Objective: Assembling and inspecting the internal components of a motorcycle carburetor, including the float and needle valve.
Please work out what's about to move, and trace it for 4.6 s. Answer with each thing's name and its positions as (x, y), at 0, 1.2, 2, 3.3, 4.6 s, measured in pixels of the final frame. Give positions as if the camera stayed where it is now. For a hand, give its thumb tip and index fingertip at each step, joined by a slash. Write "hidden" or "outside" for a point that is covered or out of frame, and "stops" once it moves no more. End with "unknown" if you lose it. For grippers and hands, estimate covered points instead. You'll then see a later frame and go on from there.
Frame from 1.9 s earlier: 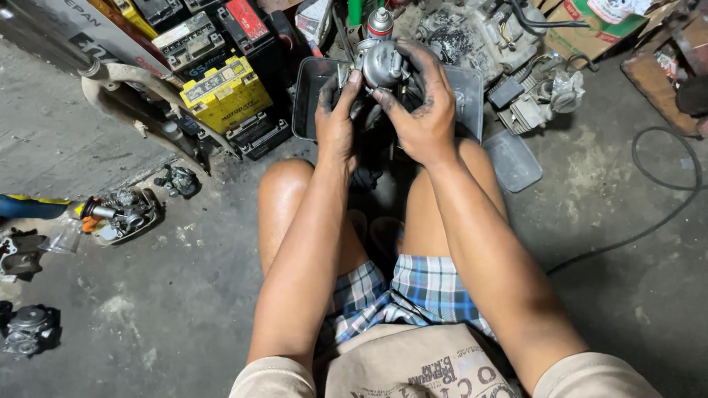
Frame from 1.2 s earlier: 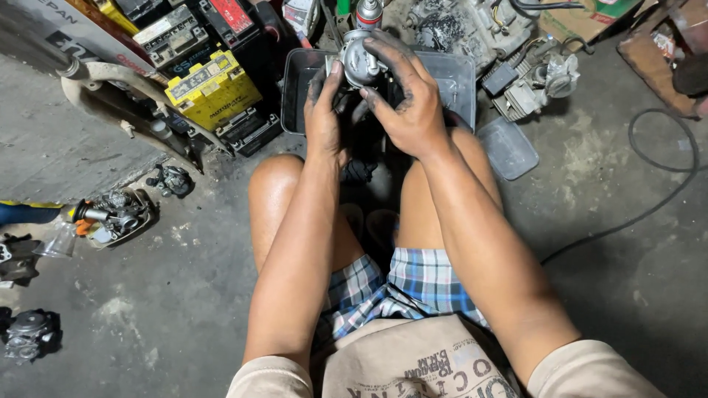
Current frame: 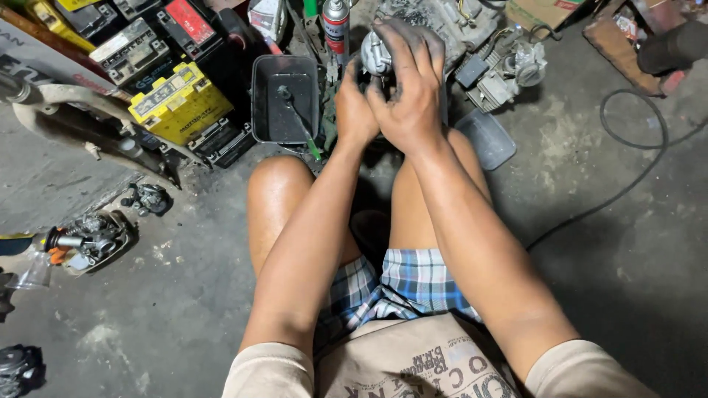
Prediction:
silver carburetor float bowl: (376, 52) (382, 56) (370, 57) (265, 79) (252, 69)
carburetor body with orange float: (378, 75) (391, 77) (381, 79) (357, 99) (357, 99)
green-handled toothbrush: (301, 125) (301, 125) (301, 125) (301, 118) (299, 90)
left hand: (375, 77)/(363, 54) (381, 78)/(375, 61) (371, 80)/(362, 53) (240, 78)/(250, 63) (216, 58)/(255, 65)
right hand: (376, 80)/(380, 26) (375, 76)/(395, 28) (360, 77)/(379, 31) (316, 155)/(312, 139) (319, 104)/(317, 105)

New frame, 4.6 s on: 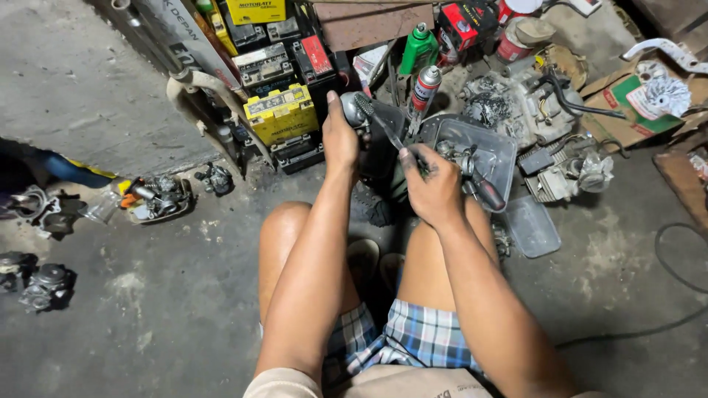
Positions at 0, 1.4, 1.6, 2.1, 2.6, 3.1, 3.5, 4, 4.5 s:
silver carburetor float bowl: (354, 109) (350, 111) (347, 110) (350, 108) (353, 104) (349, 100) (359, 99) (363, 99) (366, 100)
left hand: (332, 94)/(356, 107) (326, 100)/(353, 108) (326, 97)/(351, 106) (329, 97)/(339, 105) (329, 99)/(341, 108) (329, 91)/(343, 100) (347, 97)/(348, 96) (359, 105)/(344, 84) (366, 109)/(347, 87)

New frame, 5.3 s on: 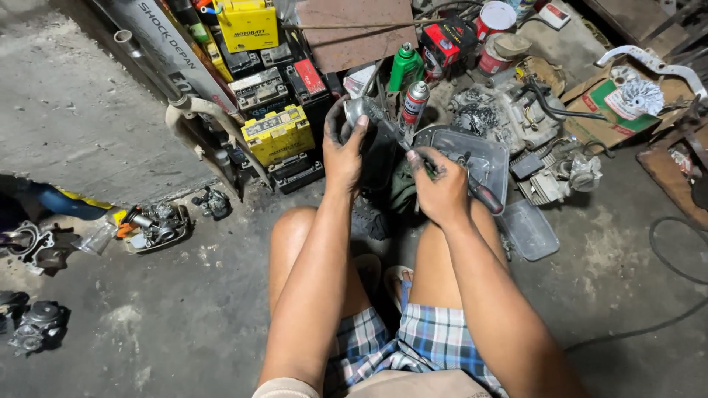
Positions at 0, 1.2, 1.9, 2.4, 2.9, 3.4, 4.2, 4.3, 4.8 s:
silver carburetor float bowl: (358, 111) (366, 111) (368, 111) (378, 118) (372, 114) (368, 111) (358, 111) (356, 110) (363, 112)
green-handled toothbrush: (398, 137) (411, 140) (411, 141) (412, 142) (424, 130) (416, 133) (409, 143) stops
left hand: (362, 116)/(341, 98) (370, 120)/(348, 95) (371, 121)/(352, 95) (384, 129)/(369, 106) (373, 126)/(361, 105) (353, 119)/(352, 104) (344, 117)/(337, 106) (346, 117)/(337, 105) (348, 115)/(346, 104)
right hand: (414, 156)/(410, 151) (422, 156)/(418, 154) (420, 156)/(416, 155) (422, 156)/(421, 162) (437, 147)/(427, 151) (430, 149)/(425, 152) (421, 155)/(420, 160) stops

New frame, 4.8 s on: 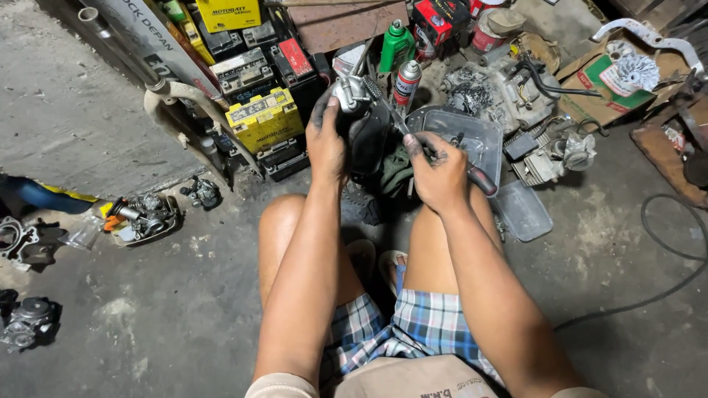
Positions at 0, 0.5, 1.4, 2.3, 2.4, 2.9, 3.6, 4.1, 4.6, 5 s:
green-handled toothbrush: (398, 122) (398, 120) (393, 143) (393, 122) (391, 122) (398, 119) (390, 129) (393, 123) stops
left hand: (335, 96)/(333, 85) (340, 99)/(336, 88) (328, 96)/(327, 95) (338, 96)/(339, 90) (332, 95)/(333, 89) (327, 94)/(333, 93) (331, 95)/(333, 92) (339, 100)/(332, 84) (351, 104)/(331, 84) (360, 108)/(335, 85)
right hand: (410, 137)/(408, 139) (409, 136)/(407, 138) (396, 154)/(407, 150) (405, 138)/(399, 135) (403, 141)/(398, 138) (412, 136)/(405, 134) (400, 142)/(395, 143) stops

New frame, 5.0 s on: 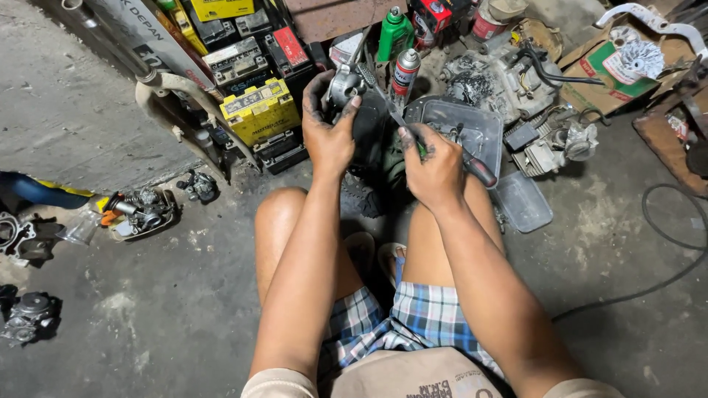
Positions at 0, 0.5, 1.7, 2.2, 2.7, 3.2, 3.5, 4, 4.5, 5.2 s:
left hand: (357, 99)/(331, 75) (354, 98)/(328, 75) (358, 107)/(343, 79) (358, 107)/(343, 79) (357, 104)/(341, 84) (357, 106)/(341, 83) (357, 105)/(336, 88) (361, 108)/(344, 83) (360, 111)/(341, 92) (359, 107)/(336, 93)

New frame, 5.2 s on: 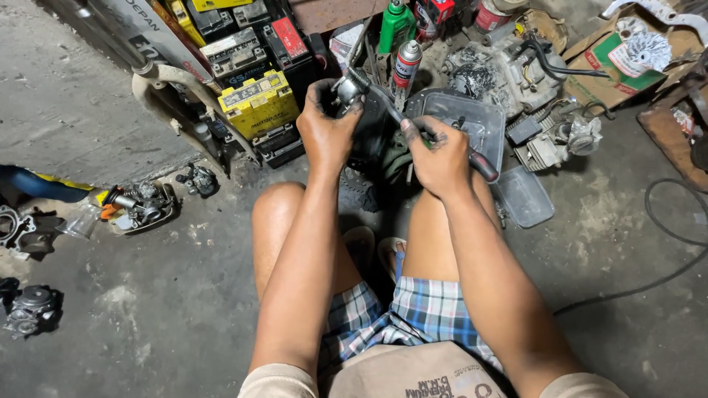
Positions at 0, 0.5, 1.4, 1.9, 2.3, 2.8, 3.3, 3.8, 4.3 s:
green-handled toothbrush: (392, 109) (392, 113) (388, 118) (389, 115) (391, 115) (391, 113) (391, 114) (408, 106) (401, 112)
left hand: (358, 98)/(335, 85) (357, 102)/(334, 78) (356, 105)/(337, 84) (360, 107)/(324, 67) (363, 105)/(316, 63) (369, 105)/(322, 64) (370, 106)/(324, 66) (364, 94)/(340, 68) (363, 94)/(333, 73)
right hand: (408, 124)/(406, 129) (405, 126)/(406, 129) (403, 129)/(404, 132) (404, 130)/(404, 131) (405, 129)/(408, 128) (406, 127)/(408, 128) (405, 127)/(407, 129) (418, 118)/(418, 120) (410, 125)/(413, 126)

